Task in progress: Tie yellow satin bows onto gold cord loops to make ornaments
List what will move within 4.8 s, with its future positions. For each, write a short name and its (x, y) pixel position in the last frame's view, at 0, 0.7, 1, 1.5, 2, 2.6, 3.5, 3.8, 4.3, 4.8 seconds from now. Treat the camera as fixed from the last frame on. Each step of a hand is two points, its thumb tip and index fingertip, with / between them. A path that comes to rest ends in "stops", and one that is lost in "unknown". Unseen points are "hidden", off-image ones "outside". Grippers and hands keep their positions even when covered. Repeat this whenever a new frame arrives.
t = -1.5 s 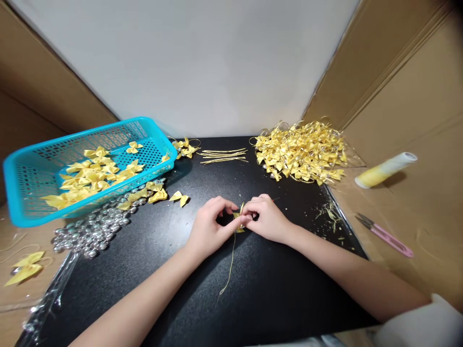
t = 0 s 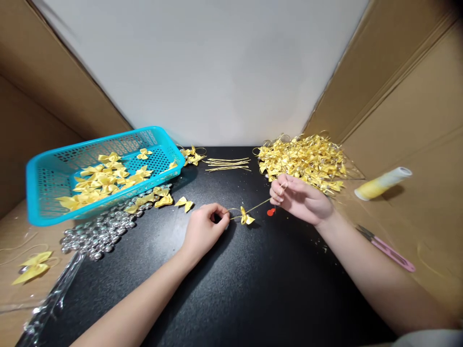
yellow satin bow with bell: (247, 218) (244, 218) (245, 213) (237, 200) (241, 222) (235, 215) (254, 218) (251, 212) (251, 209) (252, 208)
gold cord with needle: (258, 205) (266, 210) (257, 182) (246, 191) (248, 198) (239, 197) (256, 206) (258, 201) (259, 199) (258, 194)
left hand: (226, 215)/(227, 219) (248, 224)/(253, 205) (252, 194)/(252, 208) (241, 187)/(248, 188) (251, 204)/(253, 224) (240, 200)/(250, 210) (248, 218)/(257, 212) (247, 216)/(251, 210) (244, 210)/(248, 210) (258, 202)/(256, 204)
right hand: (285, 185)/(289, 189) (286, 193)/(281, 182) (275, 168)/(277, 163) (252, 198)/(253, 193) (248, 190)/(249, 184) (244, 196)/(235, 192) (267, 197)/(269, 201) (268, 193)/(270, 198) (267, 193)/(268, 197) (264, 192)/(264, 197)

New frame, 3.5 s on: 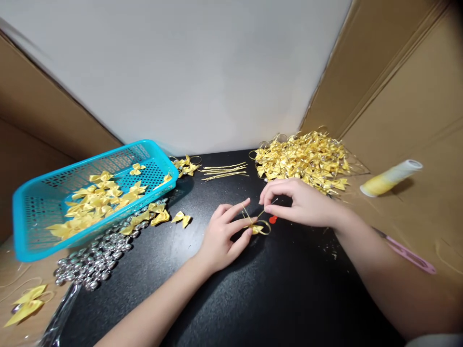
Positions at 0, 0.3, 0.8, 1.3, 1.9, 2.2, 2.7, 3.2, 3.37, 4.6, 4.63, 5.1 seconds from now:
yellow satin bow with bell: (256, 229) (252, 222) (252, 220) (252, 218) stops
gold cord with needle: (257, 217) (259, 211) (259, 208) (258, 202) (263, 201) (264, 200) (265, 202) (265, 199) (265, 199) (274, 191) stops
left hand: (249, 230)/(258, 222) (248, 227)/(253, 220) (245, 221)/(249, 221) (259, 211)/(257, 213) (259, 212)/(257, 214) (257, 215)/(258, 218) (257, 209)/(259, 202) (263, 212)/(264, 212) (264, 214)/(265, 210) (260, 212)/(259, 193) stops
right hand: (267, 208)/(269, 212) (268, 201)/(270, 207) (267, 201)/(268, 205) (264, 201)/(264, 206) (268, 195)/(268, 200) (270, 191)/(271, 195) (269, 195)/(270, 198) (271, 193)/(272, 197) (272, 192)/(272, 195) (290, 169)/(291, 171) (290, 168)/(291, 171) (299, 171)/(300, 174)

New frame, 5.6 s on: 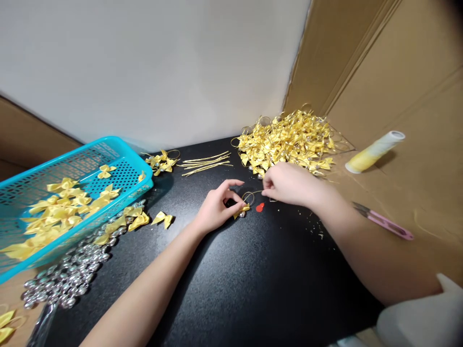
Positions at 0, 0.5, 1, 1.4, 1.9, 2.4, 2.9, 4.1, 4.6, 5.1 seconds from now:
yellow satin bow with bell: (242, 210) (241, 212) (240, 212) (239, 213) (240, 214) (241, 212) (241, 208) (232, 186) (232, 185) (228, 195)
gold cord with needle: (256, 192) (243, 200) (242, 201) (242, 202) (243, 203) (243, 200) (246, 194) (240, 212) (238, 208) (234, 206)
left hand: (245, 204)/(244, 187) (245, 204)/(242, 191) (240, 202)/(240, 187) (242, 206)/(242, 186) (241, 208)/(244, 187) (240, 210)/(243, 187) (240, 205)/(237, 190) (228, 191)/(227, 185) (229, 192)/(228, 187) (225, 189)/(226, 191)
right hand: (265, 193)/(267, 196) (245, 199)/(247, 205) (246, 199)/(247, 205) (244, 200)/(246, 205) (245, 199)/(247, 205) (247, 195)/(248, 202) (251, 188)/(253, 193) (236, 194)/(243, 198) (237, 189)/(239, 198) (242, 207)/(239, 206)

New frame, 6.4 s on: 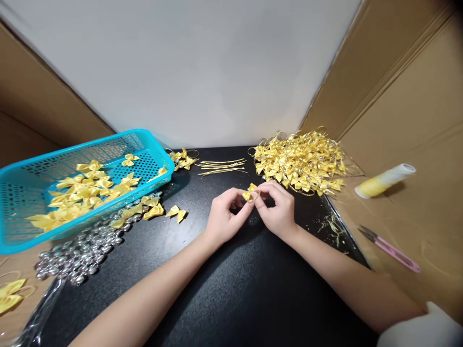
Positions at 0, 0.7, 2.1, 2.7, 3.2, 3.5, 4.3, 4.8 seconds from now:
yellow satin bow with bell: (250, 193) (246, 194) (252, 191) (248, 200) (248, 204) (248, 204) (255, 227) (257, 231)
gold cord with needle: hidden (248, 206) (247, 217) (232, 216) (230, 193) (228, 209) stops
pink thread snips: (389, 249) (389, 249) (389, 249) (389, 249) (389, 249) (389, 249) (386, 246) (316, 251)
left hand: (253, 201)/(251, 202) (245, 198)/(243, 205) (245, 192)/(235, 209) (244, 192)/(238, 202) (248, 207)/(237, 220) (254, 207)/(248, 219) (254, 229)/(251, 241) (255, 232)/(252, 245)
right hand: (257, 193)/(255, 198) (252, 196)/(256, 206) (258, 192)/(263, 202) (254, 205)/(262, 214) (253, 206)/(259, 217) (249, 204)/(256, 214) (385, 248)/(384, 240) (323, 250)/(314, 244)

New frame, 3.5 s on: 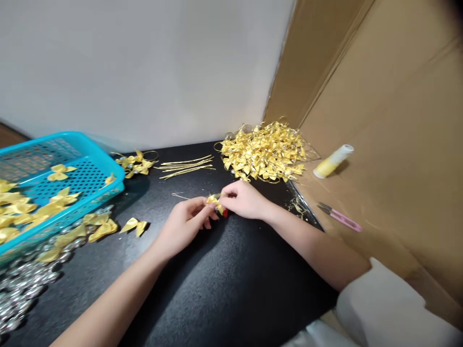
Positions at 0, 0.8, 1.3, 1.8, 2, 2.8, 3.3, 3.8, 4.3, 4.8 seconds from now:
yellow satin bow with bell: (216, 202) (225, 225) (228, 228) (228, 230) (228, 230) (228, 237) (229, 238) (227, 232) (232, 229) (228, 225)
pink thread snips: (339, 217) (339, 217) (281, 235) (242, 232) (241, 232) (325, 206) (320, 210) (320, 210) (324, 202) (281, 226)
left hand: (221, 205)/(217, 218) (224, 227)/(223, 240) (225, 229)/(225, 243) (224, 232)/(223, 249) (224, 232)/(222, 250) (224, 238)/(223, 253) (224, 247)/(227, 250) (222, 233)/(223, 245) (229, 232)/(229, 242) (228, 231)/(229, 239)
right hand: (218, 202)/(226, 211) (339, 219)/(338, 212) (288, 233)/(281, 229) (247, 232)/(249, 233) (246, 229)/(248, 233) (322, 204)/(325, 202) (231, 244)/(242, 249) (300, 209)/(304, 198) (323, 203)/(326, 206) (288, 218)/(284, 221)

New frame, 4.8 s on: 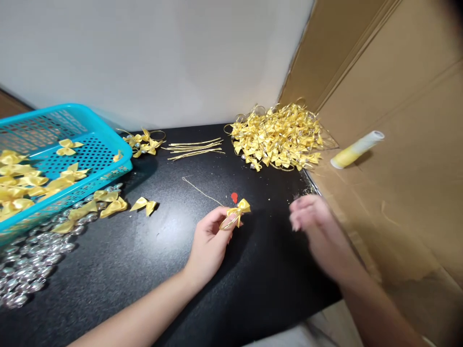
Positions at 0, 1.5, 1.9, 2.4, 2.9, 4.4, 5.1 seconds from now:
yellow satin bow with bell: (238, 210) (245, 218) (245, 216) (240, 212) (241, 211) (246, 214) (244, 213)
pink thread snips: (298, 214) (259, 222) (262, 220) (263, 230) (263, 232) (260, 225) (262, 226)
left hand: (239, 216)/(239, 224) (245, 225)/(250, 232) (246, 223)/(247, 230) (241, 216)/(243, 232) (242, 217)/(247, 230) (246, 223)/(252, 231) (243, 219)/(250, 232)
right hand: (303, 206)/(297, 209) (263, 226)/(253, 225) (266, 223)/(256, 223) (258, 230)/(254, 219) (261, 228)/(258, 218) (264, 228)/(255, 217) (266, 228)/(262, 218)

